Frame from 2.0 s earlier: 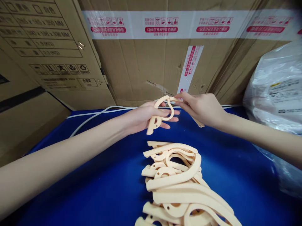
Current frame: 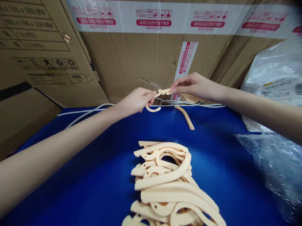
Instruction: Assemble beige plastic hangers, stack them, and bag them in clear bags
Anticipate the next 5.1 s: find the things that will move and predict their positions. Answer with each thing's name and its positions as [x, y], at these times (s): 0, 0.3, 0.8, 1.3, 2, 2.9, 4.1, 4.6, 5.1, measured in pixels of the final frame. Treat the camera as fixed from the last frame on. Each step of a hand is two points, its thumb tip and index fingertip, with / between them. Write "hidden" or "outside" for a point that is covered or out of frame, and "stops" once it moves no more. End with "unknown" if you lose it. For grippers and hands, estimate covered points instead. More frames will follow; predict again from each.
beige hanger arm: [176, 91] [177, 90] [190, 89] [176, 95] [201, 104] hidden [187, 113] stops
beige hanger hook: [152, 105] [155, 106] [155, 114] stops
beige hanger end piece: [191, 99] [206, 121] [216, 125] [157, 112] [130, 116] hidden hidden hidden hidden
beige hanger arm: hidden hidden hidden hidden hidden [174, 124] [180, 78] [176, 98] [192, 101]
beige hanger arm: hidden hidden hidden hidden hidden [161, 157] [139, 106] [139, 120] [151, 107]
beige hanger hook: hidden hidden hidden hidden hidden [166, 137] [157, 104] [163, 113] [164, 109]
beige hanger end piece: hidden hidden hidden hidden hidden [150, 149] [141, 118] [147, 124] [152, 121]
left hand: [156, 92]/[152, 104] [160, 93]/[149, 106] [160, 104]/[152, 113] [165, 96]/[166, 102] [138, 107]/[134, 103] [164, 122]/[164, 124] [162, 101]/[164, 100] [159, 109]/[171, 109] [159, 109]/[154, 112]
right hand: [169, 92]/[173, 92] [171, 91]/[169, 93] [184, 75]/[183, 80] [181, 98]/[180, 96] [194, 103]/[195, 104] [159, 122]/[159, 124] [186, 82]/[198, 76] [182, 103]/[177, 101] [190, 100]/[191, 107]

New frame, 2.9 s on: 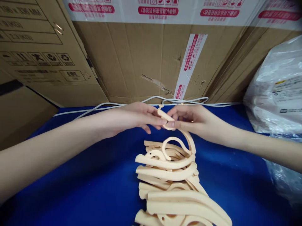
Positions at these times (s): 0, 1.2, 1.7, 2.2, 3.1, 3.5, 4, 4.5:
beige hanger arm: [182, 127] [190, 76] [183, 98] [198, 100] [199, 116] stops
beige hanger arm: [168, 164] [142, 107] [142, 122] [155, 108] [178, 112] [193, 98] [195, 90] [219, 93]
beige hanger hook: [172, 141] [162, 104] [168, 114] [169, 111] [170, 103] [170, 108] [168, 112] [163, 118]
beige hanger end piece: [155, 155] [144, 120] [150, 127] [155, 123] [166, 117] [195, 119] [224, 142] [285, 85]
left hand: [170, 126]/[169, 126] [168, 101]/[170, 100] [166, 111]/[179, 111] [164, 110]/[157, 113] [175, 83]/[174, 95] [177, 87]/[172, 100] [172, 90]/[163, 106] [167, 107]/[160, 113]
right hand: [165, 126]/[165, 127] [195, 80]/[209, 74] [188, 103]/[182, 101] [195, 100]/[196, 107] [185, 83]/[186, 102] [185, 92]/[183, 97] [187, 92]/[182, 92] [199, 76]/[195, 82]

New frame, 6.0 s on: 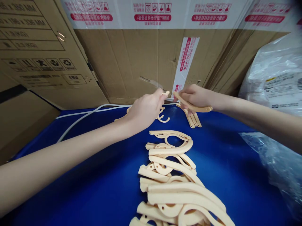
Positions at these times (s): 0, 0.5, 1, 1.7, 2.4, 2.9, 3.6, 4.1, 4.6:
beige hanger arm: [193, 118] [193, 118] [193, 114] [192, 115] [191, 118] hidden hidden [187, 115] [187, 115]
beige hanger arm: [197, 118] [197, 118] [196, 114] [195, 114] [194, 118] hidden hidden [191, 115] [191, 115]
beige hanger arm: [191, 105] [206, 109] [206, 116] [198, 115] [197, 116] hidden hidden [194, 115] [194, 115]
beige hanger end piece: [163, 96] [136, 114] [136, 115] [136, 115] [136, 115] hidden hidden hidden hidden
beige hanger arm: [172, 133] [172, 133] [172, 133] [172, 133] [172, 133] [172, 133] [174, 101] [194, 91] [175, 80]
beige hanger arm: [172, 151] [172, 151] [172, 151] [172, 151] [172, 151] [172, 151] [174, 135] [225, 136] [139, 97]
beige hanger hook: [170, 141] [170, 141] [170, 141] [170, 141] [170, 141] [170, 141] [172, 123] [248, 65] [159, 97]
beige hanger end piece: hidden hidden hidden hidden hidden [160, 134] [147, 112] [136, 116] hidden
beige hanger end piece: hidden hidden hidden hidden hidden hidden [166, 134] [244, 148] [142, 111]
left hand: [166, 95]/[163, 105] [135, 106]/[131, 104] [200, 133]/[195, 116] [196, 130]/[195, 116] [198, 131]/[197, 120] [155, 131]/[153, 133] [161, 93]/[160, 104] [138, 103]/[134, 107] [161, 101]/[158, 99]
right hand: [177, 96]/[176, 104] [205, 109]/[205, 106] [207, 119]/[205, 120] [199, 117]/[199, 115] [196, 113]/[196, 113] [166, 134]/[164, 133] [168, 99]/[168, 100] [183, 79]/[176, 84] [185, 89]/[192, 80]

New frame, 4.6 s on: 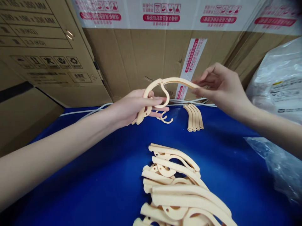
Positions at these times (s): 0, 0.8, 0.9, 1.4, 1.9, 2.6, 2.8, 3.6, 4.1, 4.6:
beige hanger arm: [183, 82] [209, 105] [212, 114] [200, 118] [200, 118] stops
beige hanger arm: [145, 97] [158, 109] [154, 115] [158, 116] [172, 114] [182, 97] [185, 97] [212, 92] [189, 95] [204, 101]
beige hanger hook: [165, 98] [167, 108] [165, 108] hidden hidden [159, 111] [159, 116] [162, 114] [163, 115] [163, 117]
beige hanger end piece: [147, 111] hidden hidden hidden [166, 120] [195, 117] [190, 112] [241, 141] [170, 95] [172, 84]
left hand: [166, 101]/[164, 99] [168, 115]/[166, 110] [167, 104]/[166, 110] [174, 97]/[174, 113] [178, 105]/[179, 109] [169, 98]/[168, 104] [168, 101]/[162, 111] [169, 103]/[160, 105] [175, 98]/[176, 104] [169, 95]/[166, 104]
right hand: [191, 91]/[199, 82] [206, 105]/[206, 110] [205, 108]/[206, 109] [191, 108]/[192, 109] [175, 110]/[171, 103] [182, 101]/[182, 100] unknown

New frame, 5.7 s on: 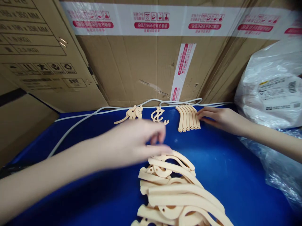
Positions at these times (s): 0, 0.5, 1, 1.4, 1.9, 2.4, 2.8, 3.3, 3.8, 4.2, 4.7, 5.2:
beige hanger arm: hidden [190, 200] [200, 187] [180, 92] [186, 103] [198, 71] [198, 72] [196, 83] [204, 100] [205, 111] [198, 117] [199, 118]
beige hanger arm: hidden hidden hidden [223, 161] [220, 135] [174, 120] [172, 120] [176, 104] [160, 92] [156, 93] [172, 96] [184, 84]
beige hanger hook: hidden hidden hidden [188, 152] [237, 103] [205, 113] [194, 112] [188, 94] [172, 82] [168, 84] [167, 99] [167, 109]
beige hanger end piece: hidden hidden [182, 196] [174, 127] [141, 120] hidden hidden hidden hidden [139, 126] stops
beige hanger end piece: hidden hidden hidden [216, 168] [260, 137] [184, 161] [186, 161] [193, 156] [173, 136] [168, 138] [164, 137] [257, 131]
right hand: [202, 119]/[197, 120] [199, 171]/[195, 166] [197, 197]/[202, 200] [180, 102]/[177, 102] [174, 94]/[173, 102] [201, 70]/[211, 62] [197, 73]/[215, 56] [202, 90]/[203, 81] [197, 95]/[194, 101] [202, 111]/[205, 112] [192, 100]/[191, 111] [188, 89]/[185, 86]

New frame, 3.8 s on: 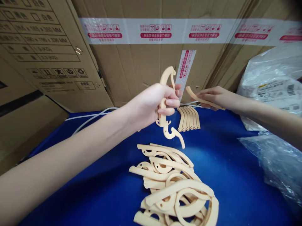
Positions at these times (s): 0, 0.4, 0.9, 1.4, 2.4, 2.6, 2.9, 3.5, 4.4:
beige hanger arm: [204, 101] [206, 112] [199, 117] stops
beige hanger arm: [163, 94] [160, 95] [174, 97] [185, 87] [196, 80] [186, 84] [184, 95] [190, 95] [207, 118]
beige hanger hook: [174, 85] [170, 87] [170, 100] [169, 109] [158, 113] stops
beige hanger end piece: [174, 134] [170, 135] [167, 134] [251, 129] [166, 104] [163, 94] [167, 101] [159, 92] [141, 113]
left hand: [175, 100]/[179, 89] [181, 64]/[179, 85] [183, 62]/[185, 88] [176, 86]/[170, 103] [178, 95]/[178, 108] [169, 86]/[172, 94] [173, 96]/[175, 103] [157, 92]/[159, 101] [182, 133]/[189, 121]
right hand: [198, 97]/[195, 103] [203, 112]/[206, 114] [193, 102]/[192, 111] [188, 91]/[186, 89] [206, 79]/[214, 73] [192, 92]/[192, 84] [187, 100]/[184, 98] [183, 86]/[180, 93] [212, 121]/[207, 124]

